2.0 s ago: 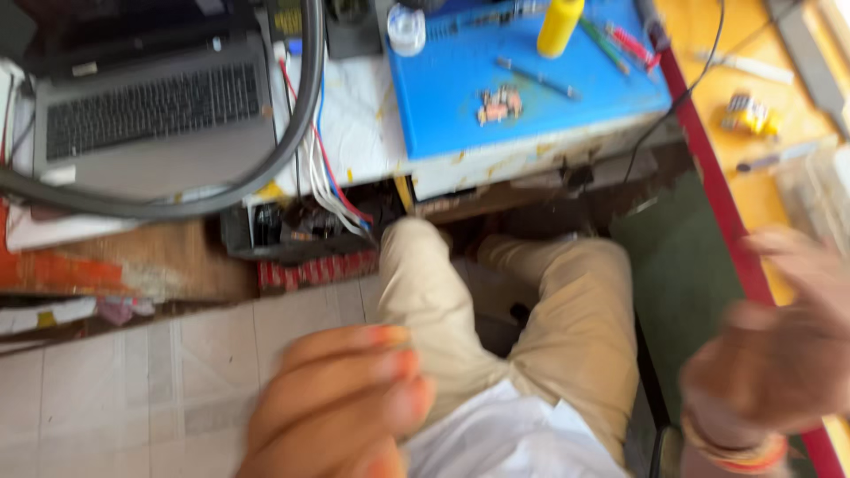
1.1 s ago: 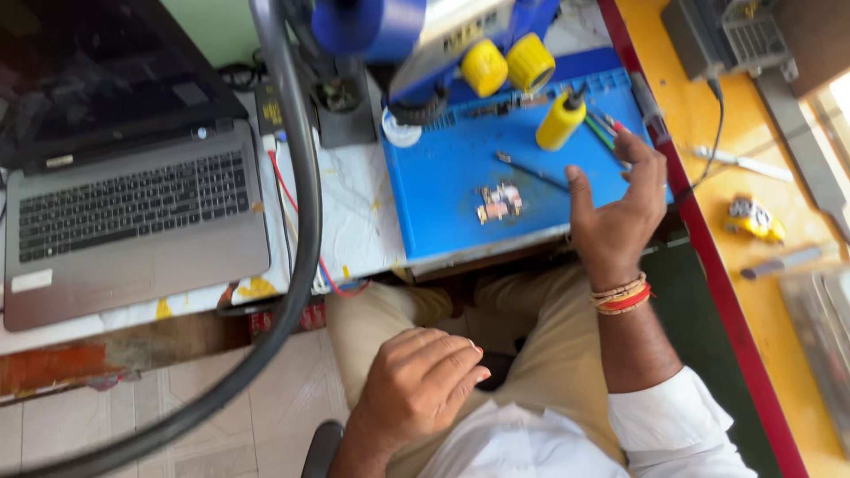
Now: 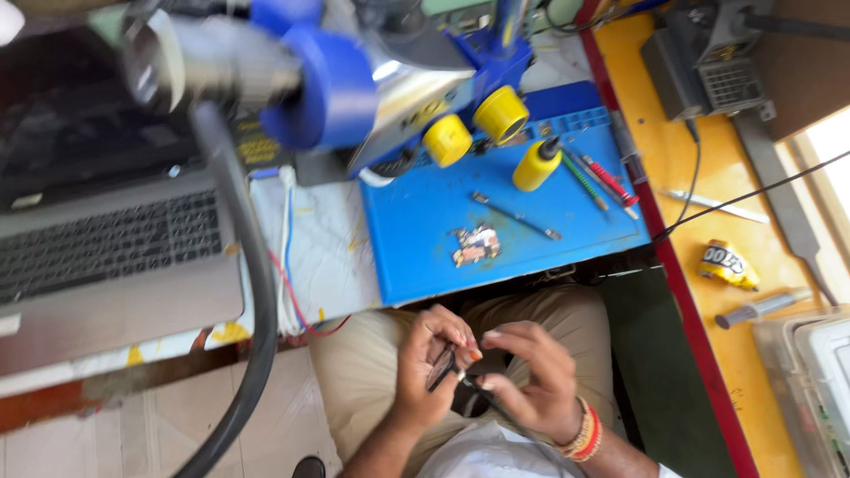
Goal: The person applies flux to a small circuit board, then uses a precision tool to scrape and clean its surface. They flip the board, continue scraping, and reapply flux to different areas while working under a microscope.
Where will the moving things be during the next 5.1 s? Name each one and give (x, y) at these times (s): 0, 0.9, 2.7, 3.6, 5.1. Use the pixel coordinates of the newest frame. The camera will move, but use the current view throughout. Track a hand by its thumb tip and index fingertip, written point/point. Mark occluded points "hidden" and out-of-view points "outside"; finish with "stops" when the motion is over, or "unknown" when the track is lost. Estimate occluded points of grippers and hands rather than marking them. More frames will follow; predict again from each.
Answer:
yellow flux bottle: (537, 165) (537, 165) (537, 165) (537, 165) (528, 275)
left hand: (474, 346)/(457, 338) (461, 361)/(447, 349) outside (466, 274)/(456, 220) (455, 265)/(447, 211)
right hand: (485, 373)/(495, 340) (513, 359)/(521, 350) unknown

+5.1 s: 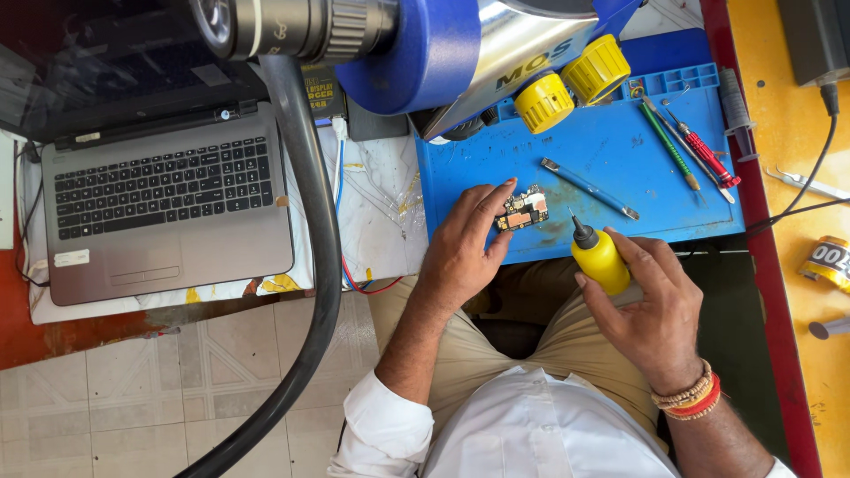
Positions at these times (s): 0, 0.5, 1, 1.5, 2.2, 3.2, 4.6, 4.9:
yellow flux bottle: (599, 259) (576, 267) (572, 265) (565, 262) (562, 263) (566, 264) (580, 265) (580, 267)
left hand: (511, 236)/(511, 179) (514, 236)/(508, 179) (514, 237)/(508, 175) (514, 235)/(507, 173) (516, 237)/(509, 173) (517, 235)/(509, 173) (496, 232)/(490, 174) (510, 230)/(504, 174)
right hand: (585, 276)/(610, 229) (570, 285)/(589, 244) (570, 282)/(586, 241) (567, 277)/(579, 239) (565, 278)/(578, 240) (567, 278)/(581, 241) (552, 286)/(575, 245) (559, 282)/(584, 244)

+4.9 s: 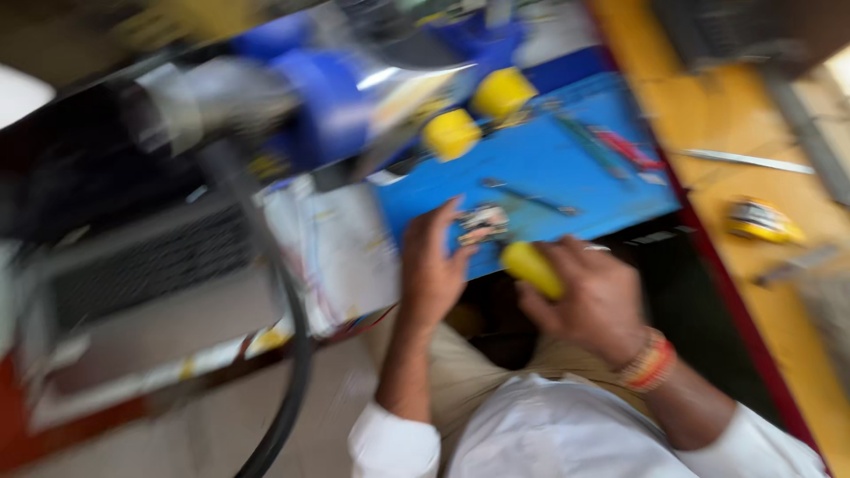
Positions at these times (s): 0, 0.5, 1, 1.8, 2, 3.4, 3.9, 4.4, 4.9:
yellow flux bottle: (530, 266) (529, 267) (529, 265) (523, 255) (523, 255) (522, 253) (536, 255) (535, 254) (545, 249)
right hand: (524, 285)/(537, 245) (527, 280)/(532, 246) (526, 278)/(532, 243) (519, 267)/(526, 233) (520, 268)/(527, 233) (517, 266)/(525, 231) (531, 267)/(538, 233) (531, 269)/(538, 234) (540, 260)/(548, 227)

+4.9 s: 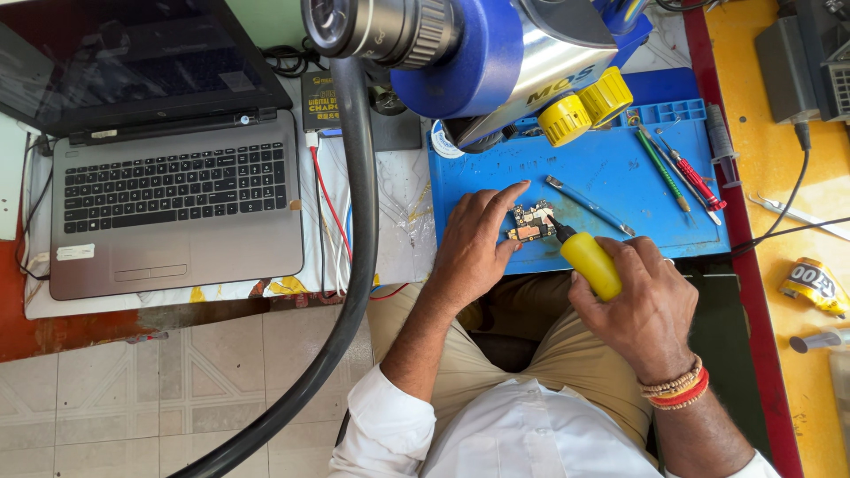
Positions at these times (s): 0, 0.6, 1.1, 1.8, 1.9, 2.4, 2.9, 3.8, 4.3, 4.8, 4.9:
yellow flux bottle: (590, 263) (590, 260) (591, 266) (599, 290) (596, 292) (601, 288) (599, 291) (587, 291) (587, 293) (576, 296) (575, 296)
left hand: (519, 246)/(524, 181) (519, 247)/(524, 182) (519, 247)/(524, 182) (518, 246)/(519, 180) (517, 246)/(518, 179) (520, 248)/(515, 175) (518, 249)/(508, 169) (512, 246)/(504, 168) (513, 246)/(510, 171) stops
right hand: (581, 273)/(599, 241) (581, 269)/(601, 238) (585, 275)/(603, 245) (589, 300)/(609, 270) (587, 302)/(607, 271) (593, 298)/(611, 267) (590, 299)/(610, 269) (579, 302)/(599, 272) (580, 302)/(599, 272) (567, 307)/(585, 275) (565, 307)/(583, 275)

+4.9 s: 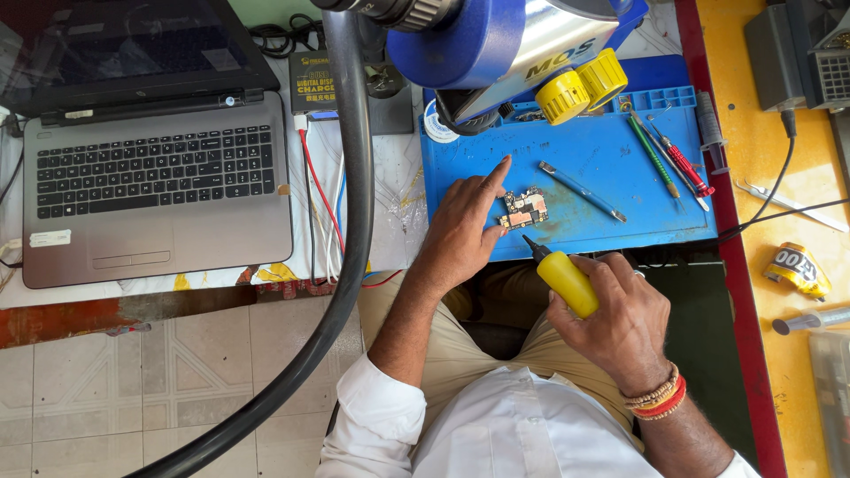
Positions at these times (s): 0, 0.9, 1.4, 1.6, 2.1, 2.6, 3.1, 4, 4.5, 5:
yellow flux bottle: (566, 281) (565, 282) (563, 283) (558, 284) (557, 284) (557, 284) (594, 272) (644, 142) stops
blue metal scraper tool: (582, 191) (582, 191) (582, 191) (582, 191) (582, 191) (582, 191) (582, 191) (582, 191) (576, 189) (601, 202)
left hand: (505, 233)/(506, 156) (504, 233)/(505, 157) (501, 231)/(508, 157) (501, 231)/(509, 157) (502, 230)/(508, 157) (503, 233)/(509, 158) (505, 234)/(506, 156) (505, 234)/(497, 162) (526, 251)/(502, 180) (510, 229)/(521, 165)
right hand: (556, 292)/(574, 261) (557, 292)/(573, 261) (554, 293)/(572, 261) (551, 295)/(566, 262) (549, 295)/(565, 262) (550, 295)/(567, 263) (582, 278)/(606, 251) (611, 151)/(659, 122) (584, 207)/(596, 192) (575, 207)/(575, 196)

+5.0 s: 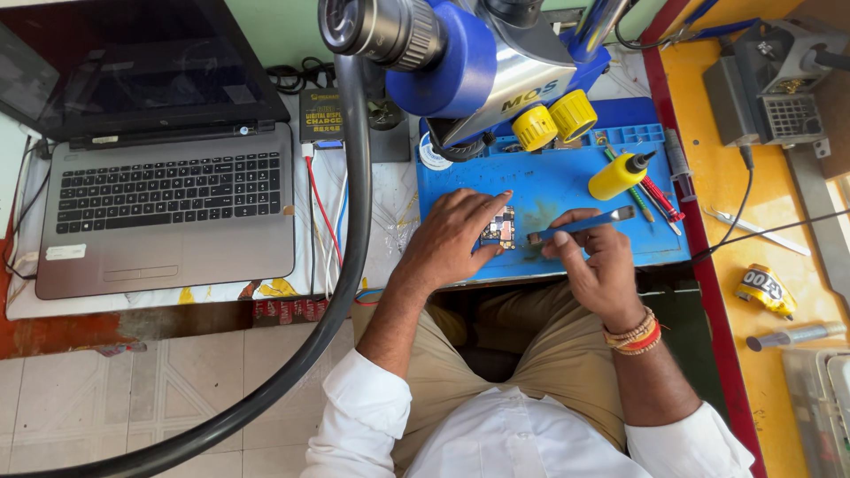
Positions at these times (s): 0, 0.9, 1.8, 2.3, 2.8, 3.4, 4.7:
blue metal scraper tool: (580, 224) (544, 215) (550, 217) (548, 221) (545, 211) (547, 215) (527, 221)
left hand: (500, 251)/(508, 191) (503, 256)/(500, 220) (502, 255)/(504, 185) (501, 254)/(503, 184) (501, 254)/(502, 183) (487, 255)/(486, 180) (489, 249)/(488, 184)
right hand: (558, 230)/(558, 220) (528, 223)/(528, 214) (533, 227)/(530, 226) (533, 228)/(531, 230) (529, 215)/(529, 209) (524, 222)/(524, 219) (505, 229)/(510, 223)

